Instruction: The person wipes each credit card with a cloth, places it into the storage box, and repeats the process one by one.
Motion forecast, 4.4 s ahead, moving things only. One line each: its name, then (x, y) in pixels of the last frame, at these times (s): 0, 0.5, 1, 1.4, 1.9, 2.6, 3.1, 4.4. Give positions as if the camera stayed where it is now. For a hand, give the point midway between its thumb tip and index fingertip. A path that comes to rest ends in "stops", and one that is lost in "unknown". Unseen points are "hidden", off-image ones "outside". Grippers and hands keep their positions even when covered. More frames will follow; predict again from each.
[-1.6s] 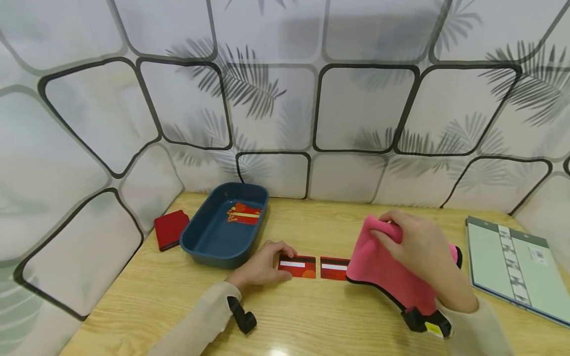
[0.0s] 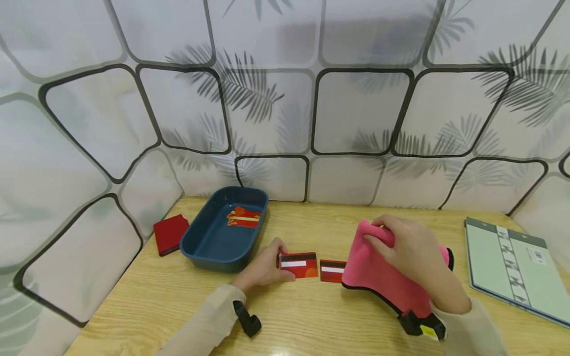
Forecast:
pink cloth with black edging: (385, 271) (385, 271) (372, 283) (362, 292) (363, 290) (364, 288) (371, 283) (390, 267)
red credit card: (298, 265) (298, 253) (302, 246) (320, 244) (350, 233) (348, 237) (338, 237) (329, 231)
left hand: (290, 265) (289, 248) (288, 239) (303, 237) (334, 239) (339, 243) (335, 240) (314, 228)
right hand: (368, 234) (368, 233) (353, 245) (343, 254) (340, 252) (346, 246) (352, 244) (377, 229)

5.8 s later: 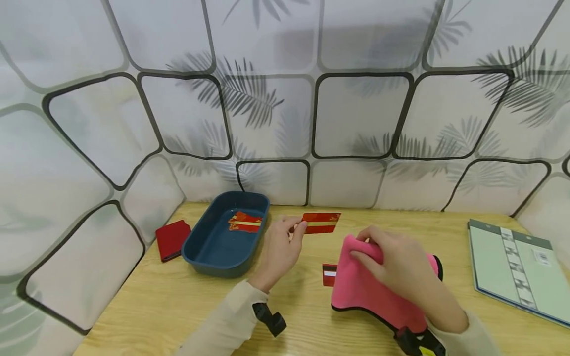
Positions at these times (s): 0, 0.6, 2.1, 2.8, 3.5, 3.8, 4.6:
pink cloth with black edging: (375, 287) (367, 292) (382, 281) (400, 277) (401, 275) (402, 276) (398, 280)
red credit card: (321, 222) (336, 232) (340, 245) (336, 239) (253, 194) (247, 196) (245, 217)
left hand: (307, 226) (320, 229) (328, 238) (313, 230) (236, 190) (232, 191) (233, 213)
right hand: (351, 249) (346, 254) (367, 245) (383, 237) (381, 238) (382, 238) (373, 242)

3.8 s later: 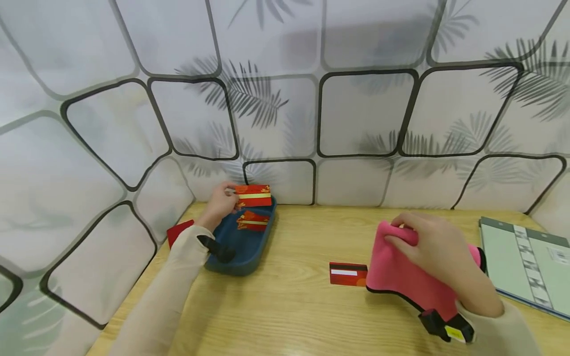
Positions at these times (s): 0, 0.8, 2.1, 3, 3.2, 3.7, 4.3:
pink cloth with black edging: (409, 274) (405, 278) (406, 277) (403, 277) (401, 278) stops
red credit card: (254, 196) (252, 217) hidden (254, 220) stops
left hand: (239, 191) (240, 213) (283, 217) (337, 283) stops

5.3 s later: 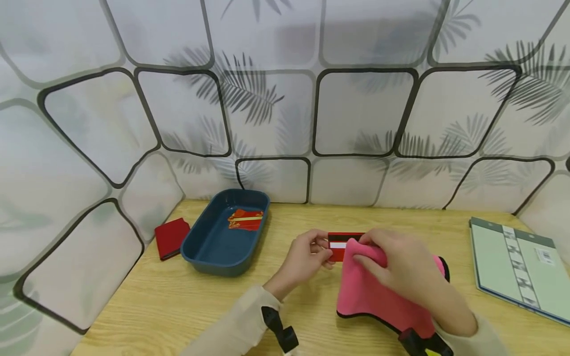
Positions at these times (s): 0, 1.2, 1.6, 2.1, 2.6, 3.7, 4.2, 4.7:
pink cloth with black edging: (379, 294) (380, 294) (389, 288) (405, 275) (403, 272) (383, 291) (369, 300) (368, 298)
red credit card: (343, 245) (342, 249) (346, 247) (340, 246) (336, 232) (330, 227) (346, 237) (330, 255)
left hand: (334, 245) (339, 248) (332, 244) (320, 237) (318, 230) (314, 225) (331, 243) (343, 252)
right hand: (357, 253) (356, 251) (368, 245) (386, 234) (386, 233) (361, 250) (347, 258) (347, 259)

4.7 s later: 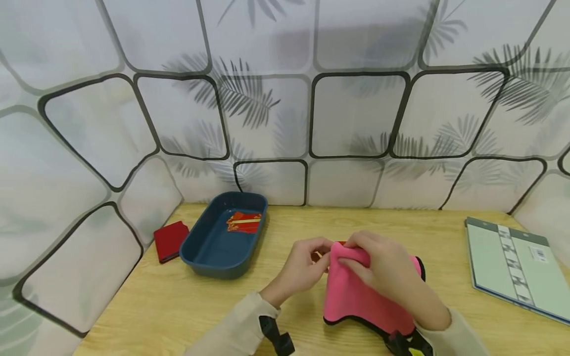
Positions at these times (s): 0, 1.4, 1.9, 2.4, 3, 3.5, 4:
pink cloth with black edging: (364, 296) (394, 278) (400, 276) (391, 277) stops
red credit card: (326, 254) (342, 245) (326, 227) (259, 193) (237, 214) (245, 222) (250, 223)
left hand: (340, 251) (322, 243) (307, 227) (242, 196) (226, 212) (231, 222) (249, 211)
right hand: (343, 257) (375, 239) (380, 237) (369, 240) stops

